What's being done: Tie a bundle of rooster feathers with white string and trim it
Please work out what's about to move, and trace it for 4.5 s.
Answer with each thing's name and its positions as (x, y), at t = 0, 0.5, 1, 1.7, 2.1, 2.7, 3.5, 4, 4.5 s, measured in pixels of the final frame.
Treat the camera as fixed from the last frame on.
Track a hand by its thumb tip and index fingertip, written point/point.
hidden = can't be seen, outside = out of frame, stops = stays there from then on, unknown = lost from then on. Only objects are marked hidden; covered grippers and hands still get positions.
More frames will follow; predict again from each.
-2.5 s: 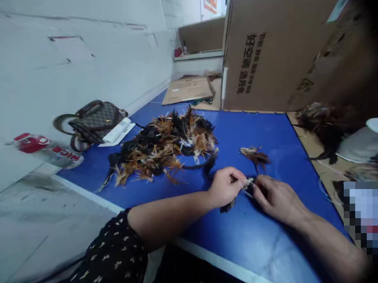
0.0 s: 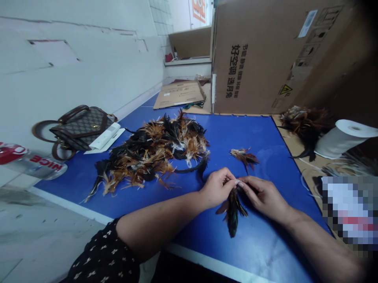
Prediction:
white string: (238, 182) (238, 182) (238, 183) (238, 183) (238, 183) (238, 183) (239, 184) (253, 207) (253, 207)
right hand: (240, 185)/(234, 186) (240, 184)/(235, 186) (240, 185)/(236, 188) (240, 186)/(236, 191) (239, 185)/(235, 191) (238, 186)/(234, 190) (237, 186)/(234, 188) (253, 172)/(258, 154) unknown

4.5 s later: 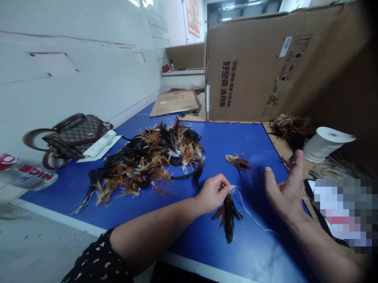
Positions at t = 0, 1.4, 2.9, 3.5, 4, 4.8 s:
white string: (247, 211) (248, 211) (246, 210) (247, 210) (246, 211) (234, 187)

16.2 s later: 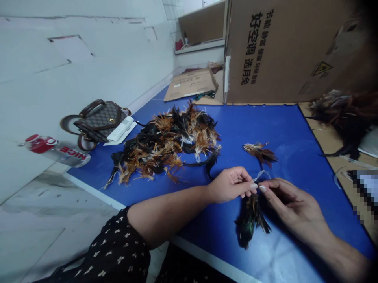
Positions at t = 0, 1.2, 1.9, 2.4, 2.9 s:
dark feather bundle: (250, 216) (249, 213) (244, 207) (244, 207) (248, 203)
white string: (264, 174) (267, 185) (256, 184) (257, 184) (261, 184)
left hand: (263, 186)/(248, 184) (264, 192)/(253, 188) (264, 187)/(252, 184) (264, 189)/(252, 184) (255, 182)/(250, 174)
right hand: (261, 189)/(258, 188) (279, 183)/(278, 181) (265, 193)/(261, 188) (263, 192)/(260, 187) (267, 189)/(265, 185)

